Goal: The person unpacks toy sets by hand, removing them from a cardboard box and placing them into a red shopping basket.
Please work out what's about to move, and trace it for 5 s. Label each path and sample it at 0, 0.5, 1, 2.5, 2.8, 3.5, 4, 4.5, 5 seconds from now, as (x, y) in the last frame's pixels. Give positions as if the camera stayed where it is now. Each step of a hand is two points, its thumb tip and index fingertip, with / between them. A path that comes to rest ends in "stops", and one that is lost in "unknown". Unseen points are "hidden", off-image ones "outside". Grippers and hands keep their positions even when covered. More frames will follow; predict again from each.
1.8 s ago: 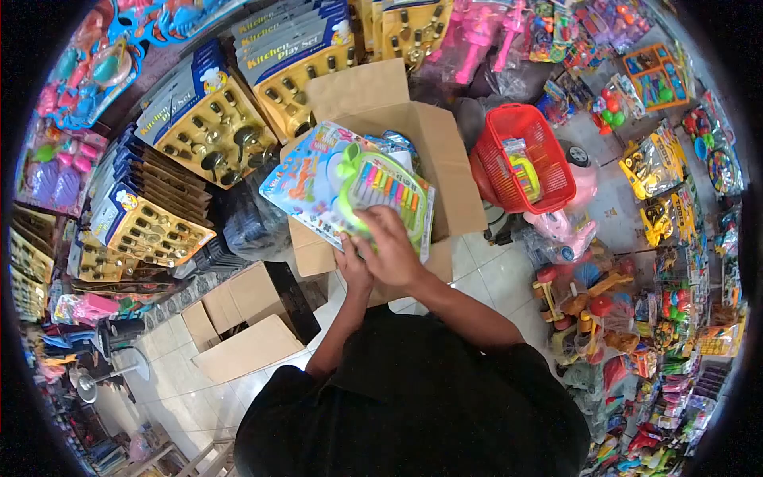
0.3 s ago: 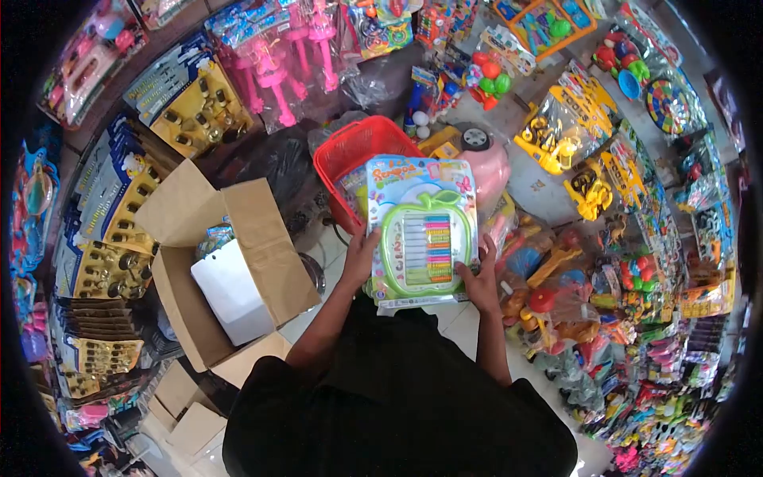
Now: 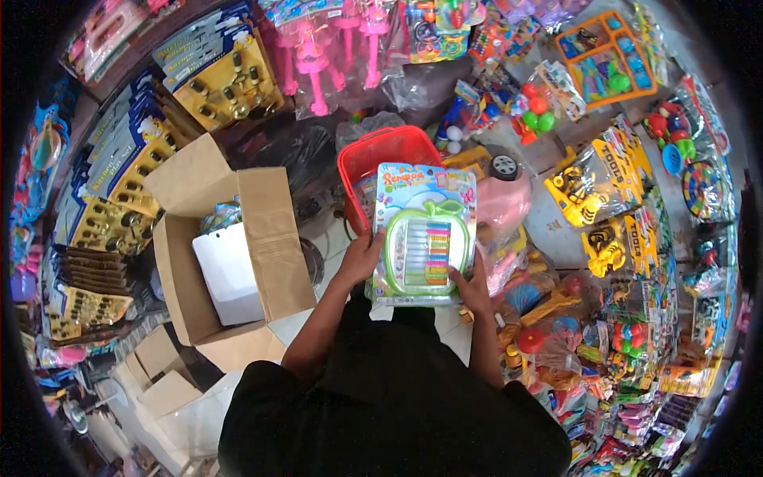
green apple abacus toys on blue cards: (423, 234) (409, 181) (400, 202) (398, 208) stops
left hand: (383, 230)/(380, 227) (383, 197)/(368, 187) (390, 224)/(383, 223) (362, 321)/(361, 325) (356, 329)/(357, 331) (302, 381)/(308, 377) (195, 339)/(203, 332) (230, 289)/(232, 280) (236, 288)/(222, 279)
right hand: (450, 268)/(469, 241) (437, 199)/(446, 168) (420, 209)/(431, 189) (390, 299)/(384, 300) (399, 311)/(398, 308) (344, 346)/(345, 343) (220, 298)/(224, 288) (237, 270)/(259, 265) (236, 269)/(253, 268)

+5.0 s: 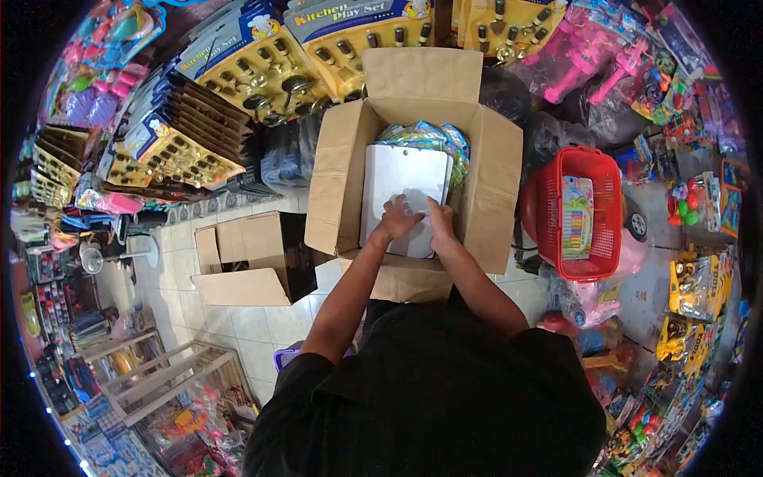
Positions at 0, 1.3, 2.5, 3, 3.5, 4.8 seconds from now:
stack of green apple abacus packs with white backing: (405, 199) (386, 198) (309, 198) (293, 211) (339, 208) (603, 322)
left hand: (422, 217)/(399, 198) (361, 213)/(354, 189) (309, 227)/(294, 215) (292, 240)/(282, 227) (333, 247)/(327, 225) (592, 316)/(599, 282)
right hand: (428, 198)/(434, 203) (409, 207)/(414, 204) (427, 205)/(436, 204) (419, 190)/(427, 188) (352, 268)/(349, 250) (604, 355)/(616, 337)

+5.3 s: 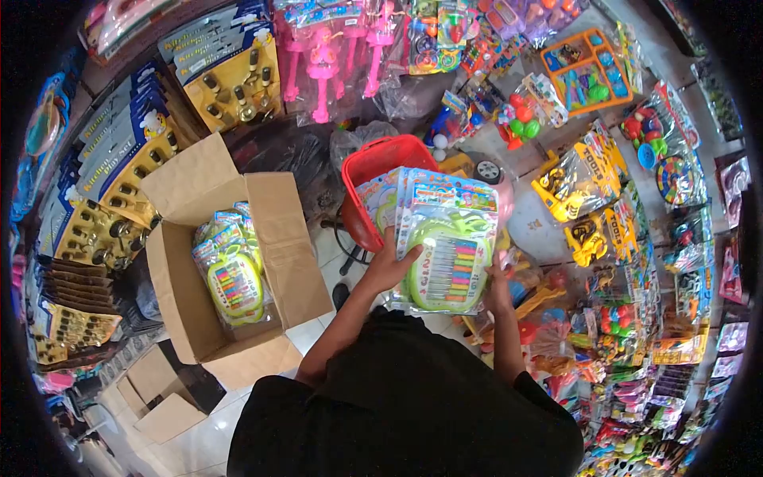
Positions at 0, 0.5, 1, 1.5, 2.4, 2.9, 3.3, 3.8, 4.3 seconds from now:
stack of green apple abacus packs with white backing: (442, 242) (427, 211) (407, 199) (398, 216) stops
left hand: (420, 247)/(401, 223) (403, 217)/(390, 202) (395, 210)/(369, 204) (394, 229)/(367, 227) (376, 338)/(370, 344) (337, 359)/(333, 357) (276, 395)/(286, 388) (203, 303)/(207, 295) (223, 293)/(217, 295)
right hand: (487, 268)/(488, 244) (465, 215)/(464, 202) (436, 193)/(436, 181) (416, 216)/(423, 196) (402, 310)/(398, 310) (375, 328)/(374, 323) (321, 362)/(324, 366) (237, 272)/(258, 258) (242, 278)/(248, 275)

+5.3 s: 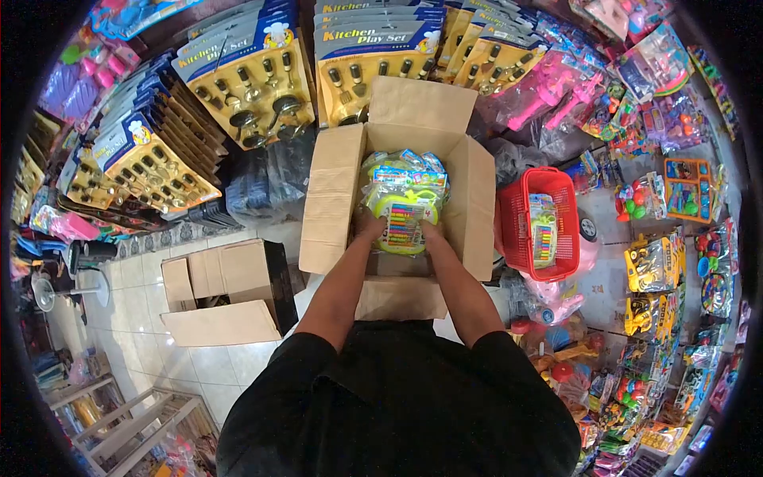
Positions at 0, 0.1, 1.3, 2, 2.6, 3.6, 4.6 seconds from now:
bagged lime apple abacus toys: (404, 209) (406, 205) (433, 192) (545, 268) (580, 307) (562, 236) (545, 235)
left hand: (382, 218)/(369, 208) (385, 210)/(373, 201) (402, 189)/(392, 185) (531, 262)/(534, 257) (572, 290)/(571, 289) (549, 233)/(539, 224) (535, 262)/(534, 263)
right hand: (419, 221)/(425, 221) (420, 219)/(426, 219) (457, 211)/(461, 205) (558, 295)/(568, 285) (585, 329)/(593, 322) (578, 244)/(583, 238) (560, 283)/(552, 278)

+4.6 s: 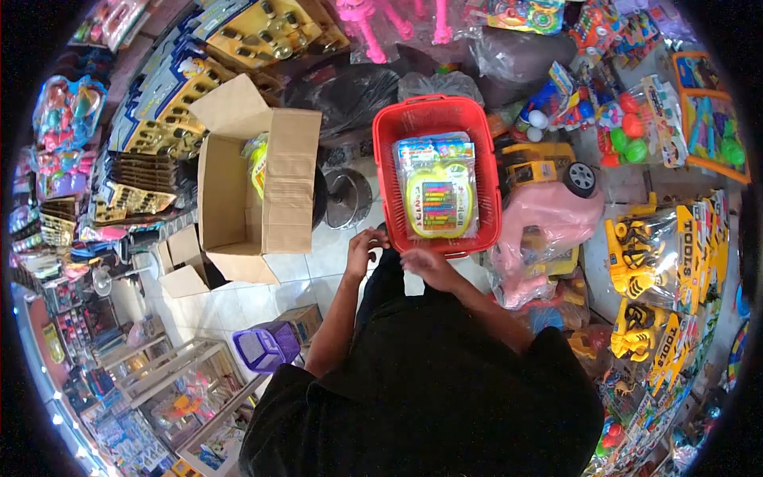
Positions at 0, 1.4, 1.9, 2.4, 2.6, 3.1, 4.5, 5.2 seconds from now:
bagged lime apple abacus toys: (258, 166) (258, 166) (258, 166) (278, 166) (281, 166) (271, 169) (214, 179) (349, 330)
left hand: (372, 233)/(382, 233) (301, 322)/(307, 324) (242, 307)/(256, 308) (205, 203)/(212, 200) (225, 191)/(230, 191) (246, 177)/(243, 168) (215, 184)/(224, 181) (324, 311)/(335, 306)
right hand: (409, 266)/(404, 256) (342, 310)/(350, 303) (231, 306)/(236, 307) (274, 180)/(296, 189) (284, 185)/(304, 191) (286, 184)/(299, 182) (208, 195)/(219, 179) (369, 357)/(371, 345)

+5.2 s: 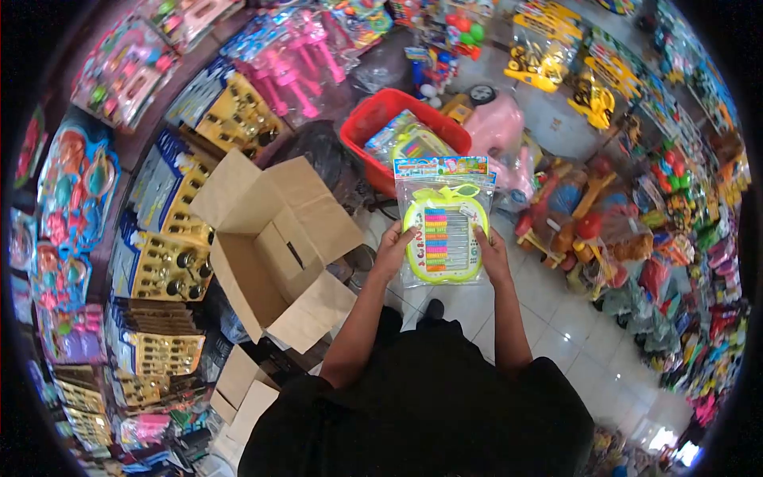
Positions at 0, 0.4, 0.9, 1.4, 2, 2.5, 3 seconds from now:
bagged lime apple abacus toys: (442, 222) (454, 200) (445, 149) (405, 134) (417, 138) stops
left hand: (412, 228)/(416, 221) (421, 202)/(426, 205) (417, 156)/(424, 157) (395, 148)/(395, 147) (370, 159)/(364, 167) (385, 163)/(382, 171) (380, 162)/(379, 173)
right hand: (476, 228)/(469, 227) (487, 216)/(485, 212) (479, 157)/(481, 156) (435, 131)/(436, 124) (434, 112)/(436, 107) (439, 131)/(440, 130) (441, 131)/(440, 130)

